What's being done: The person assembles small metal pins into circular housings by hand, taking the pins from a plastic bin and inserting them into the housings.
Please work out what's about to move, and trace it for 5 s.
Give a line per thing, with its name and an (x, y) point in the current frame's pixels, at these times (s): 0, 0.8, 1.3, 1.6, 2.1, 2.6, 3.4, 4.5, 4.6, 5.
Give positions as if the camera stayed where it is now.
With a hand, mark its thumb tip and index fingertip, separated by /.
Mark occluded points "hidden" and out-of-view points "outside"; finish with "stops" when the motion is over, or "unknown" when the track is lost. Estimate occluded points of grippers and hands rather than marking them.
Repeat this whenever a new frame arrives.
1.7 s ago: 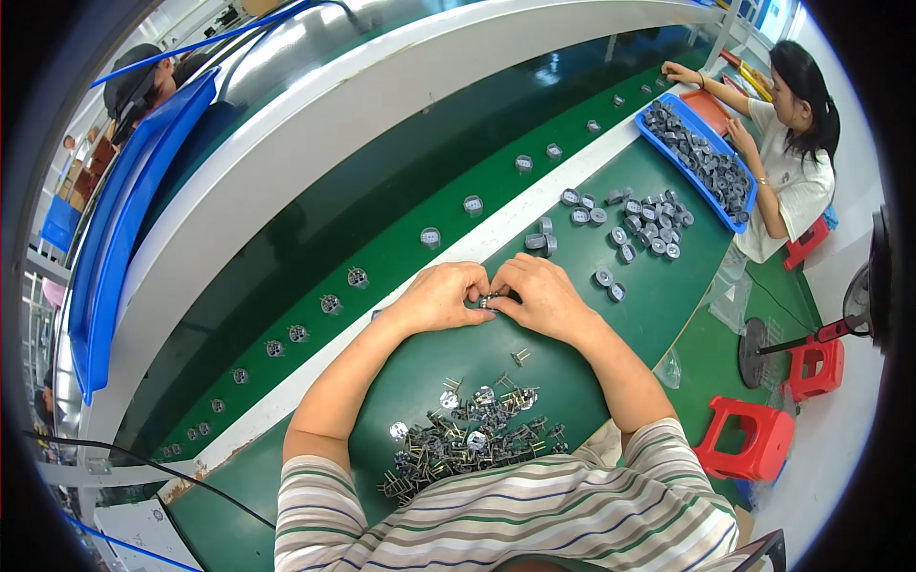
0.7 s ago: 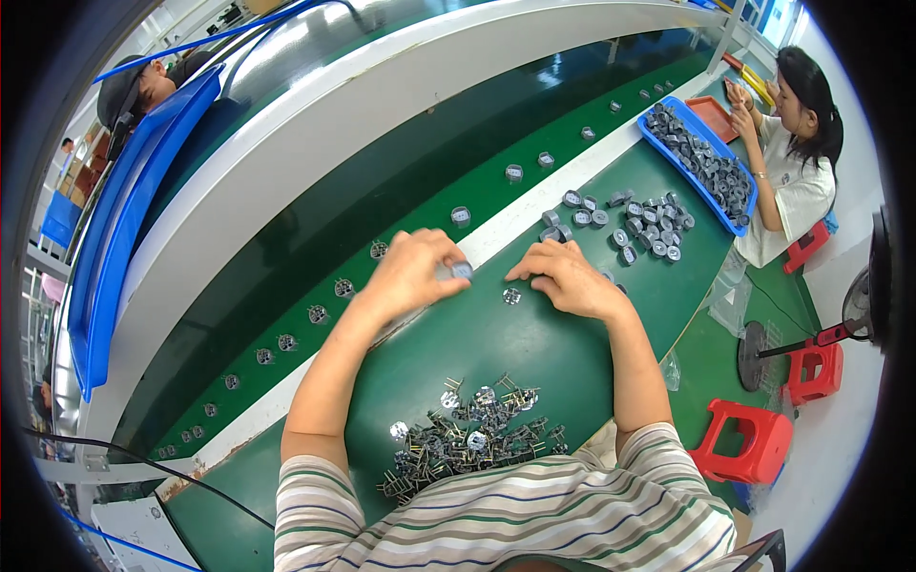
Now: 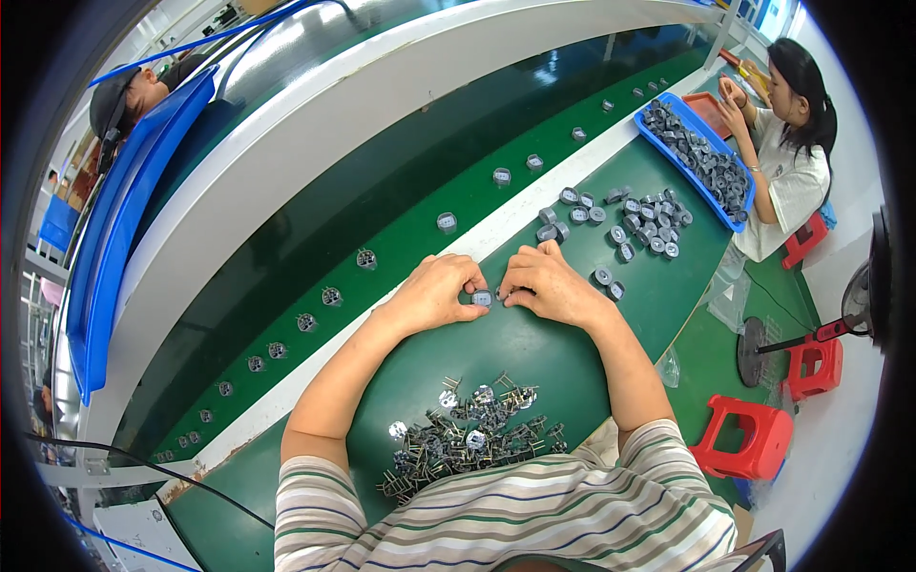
grey round housing: (481, 299) (480, 299) (460, 295) (365, 255) (313, 301) stops
grey round housing: (445, 222) (445, 222) (445, 222) (445, 222) (400, 250) (471, 302) (465, 303) hidden hidden (359, 278)
grey round housing: (501, 176) (501, 176) (501, 176) (501, 176) (501, 176) (501, 176) (501, 176) (501, 176) (497, 186) (481, 223)
metal pin insert: (501, 296) (482, 297) (465, 293) (374, 251) (321, 293) stops
left hand: (481, 313)/(475, 292) (485, 313)/(475, 290) (471, 307)/(466, 285) (387, 264)/(382, 247) (418, 258)/(413, 242) (474, 314)/(470, 293) (476, 310)/(465, 291) (418, 243)/(430, 221) (423, 243)/(444, 215) (435, 250)/(442, 232)
right hand: (512, 306)/(508, 299) (494, 294)/(500, 289) (490, 295)/(495, 282) (496, 377)/(479, 357) (483, 318)/(484, 309) (509, 301)/(501, 295) (482, 295)/(484, 284) (500, 315)/(485, 307) (529, 342)/(510, 325) (521, 341)/(516, 326)

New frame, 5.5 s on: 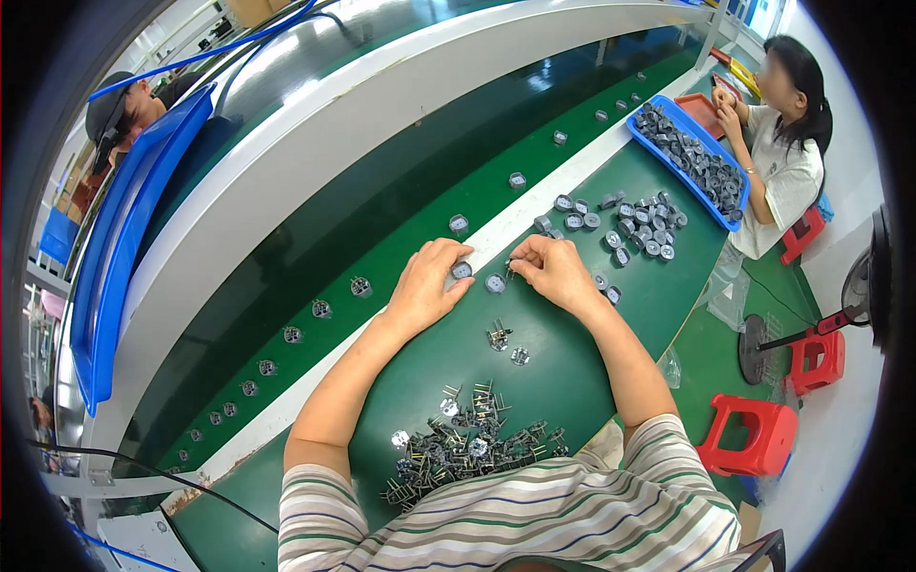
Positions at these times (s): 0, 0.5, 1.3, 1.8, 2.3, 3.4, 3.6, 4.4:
grey round housing: (461, 269) (470, 263) (476, 302) (389, 263) hidden (331, 314) stops
grey round housing: (458, 225) (458, 225) (458, 225) (458, 225) (422, 250) (478, 293) (475, 294) (397, 255)
left hand: (470, 280)/(470, 253) (470, 282)/(460, 263) (486, 324)/(472, 299) (401, 274)/(391, 257) (429, 261)/(423, 242) (482, 312)/(477, 290) (482, 314)/(477, 291) (407, 264)/(400, 243)
right hand: (514, 264)/(518, 260) (519, 277)/(515, 269) (486, 302)/(487, 295) (509, 336)/(508, 325) (501, 324)/(504, 317) (492, 290)/(497, 284) (484, 291)/(489, 284) (515, 315)/(523, 308)

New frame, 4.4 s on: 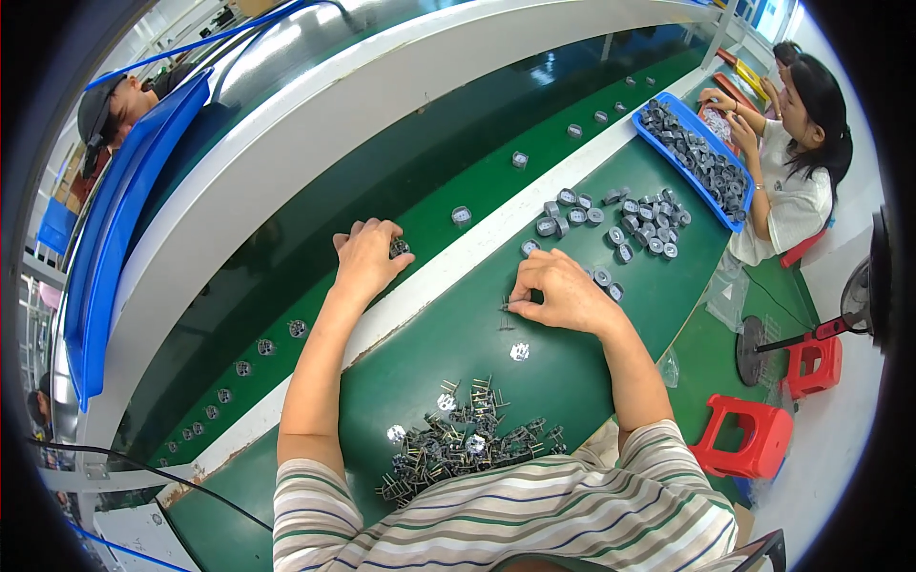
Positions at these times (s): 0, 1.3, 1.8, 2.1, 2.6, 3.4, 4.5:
grey round housing: (398, 247) (377, 270) stops
grey round housing: (461, 216) (491, 284) (449, 246) (418, 237) (404, 251) stops
grey round housing: (531, 249) (531, 249) (531, 249) (531, 249) (528, 250) (482, 294) hidden
metal pin insert: (520, 352) (520, 352) (520, 352) (520, 352) (520, 352) (520, 352) (497, 302)
left hand: (407, 256)/(400, 234) (494, 300)/(486, 275) (453, 261)/(443, 242) (422, 249)/(410, 229) (521, 266)/(532, 246) (483, 311)/(473, 289) (444, 234)/(435, 202)
right hand: (516, 311)/(525, 304) (498, 278)/(502, 273) (504, 325)/(516, 314) (503, 342)/(507, 319) (501, 319)/(506, 316) (490, 288)/(494, 280) (500, 304)/(502, 294)

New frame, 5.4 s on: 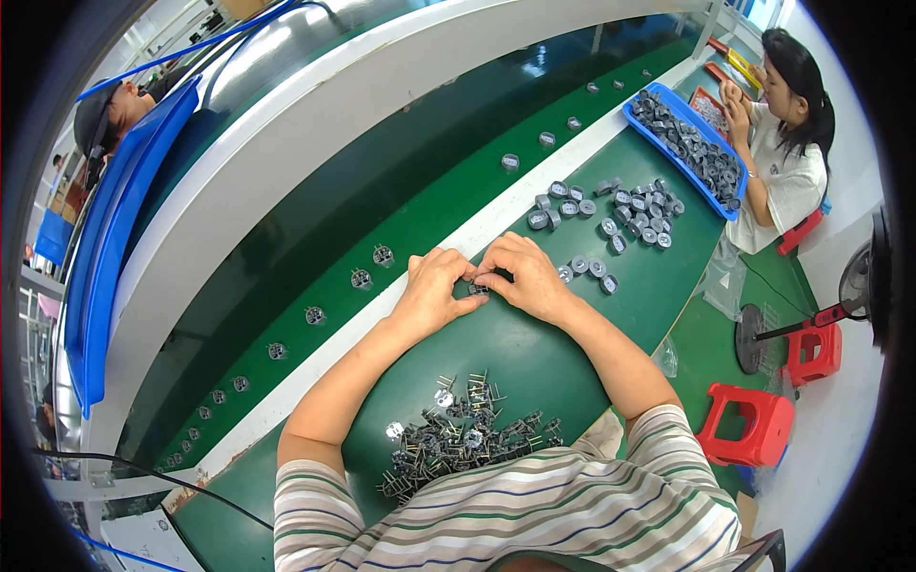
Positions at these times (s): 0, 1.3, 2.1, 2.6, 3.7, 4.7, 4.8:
grey round housing: (477, 287) (389, 249) stops
grey round housing: hidden (513, 234) (471, 268) (480, 278) stops
metal pin insert: (478, 286) (389, 248) (389, 248) (389, 248) (389, 248) hidden hidden
left hand: (481, 304)/(474, 279) (516, 245)/(515, 232) (481, 289)/(479, 261) (486, 297)/(474, 271) stops
right hand: (482, 281)/(488, 274) (500, 327)/(504, 319) (498, 302)/(505, 291) (488, 273)/(494, 270) (486, 273)/(493, 269) (493, 275)/(499, 271) (493, 275)/(499, 270)

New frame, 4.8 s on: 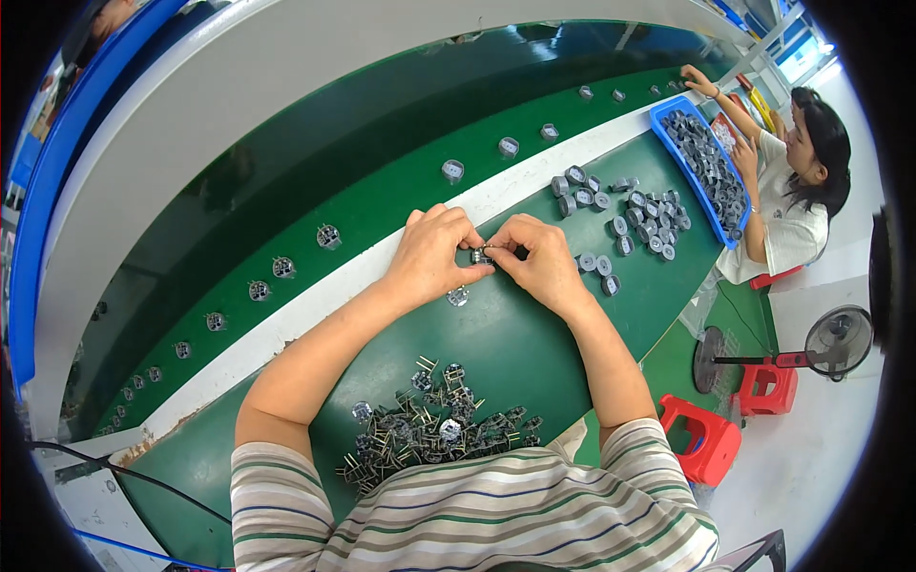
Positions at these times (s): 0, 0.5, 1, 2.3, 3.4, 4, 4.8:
grey round housing: (478, 256) (439, 201) (333, 255) stops
grey round housing: (452, 170) (452, 170) (435, 187) (443, 199) (378, 237) stops
metal pin insert: (458, 296) (457, 298) (456, 305) (438, 197) (380, 223) stops
pile of metal pin inserts: (434, 426) (434, 426) (434, 426) (434, 426) (409, 426) (419, 389) (459, 356)
left hand: (481, 271)/(468, 249) (434, 221)/(423, 204) (427, 198)/(432, 175) (436, 214)/(429, 199) (456, 224)/(467, 200) (444, 210)/(460, 190) (266, 346)/(271, 322)
right hand: (491, 251)/(499, 247) (467, 296)/(481, 279) (455, 300)/(464, 292) (483, 333)/(469, 285) (455, 420)/(442, 365) (400, 465)/(362, 459) (535, 306)/(523, 271)

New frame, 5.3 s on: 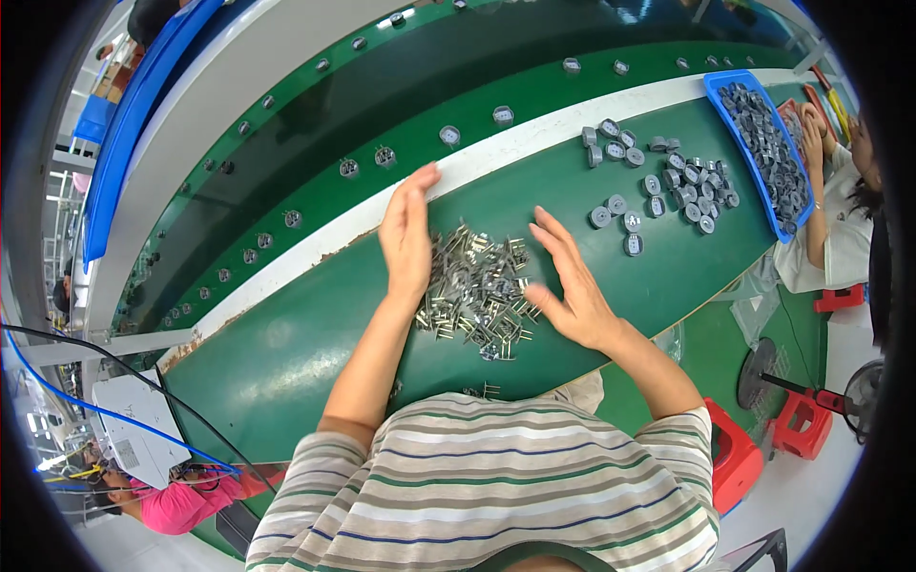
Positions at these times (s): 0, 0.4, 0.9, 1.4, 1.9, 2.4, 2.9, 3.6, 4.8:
grey round housing: (502, 114) (502, 114) (502, 114) (502, 114) (480, 128) (496, 174) (499, 173) (504, 183) (426, 128)
grey round housing: (571, 66) (571, 66) (571, 66) (571, 66) (571, 66) (571, 66) (571, 66) (571, 66) (504, 122)
left hand: (413, 193)/(430, 176) (407, 391)/(387, 310) (485, 344)/(450, 247) (450, 182)/(457, 143) (489, 142)/(487, 123) (510, 191)/(512, 163) (512, 195)/(512, 155) (515, 200)/(506, 177) (525, 151)/(524, 129)
right hand: (525, 295)/(532, 230) (524, 397)/(530, 309) (494, 331)/(508, 251) (505, 205)/(498, 191) (532, 209)/(533, 196) (520, 242)/(505, 239) (551, 199)/(552, 186) (523, 181)/(525, 173) (558, 214)/(563, 209)

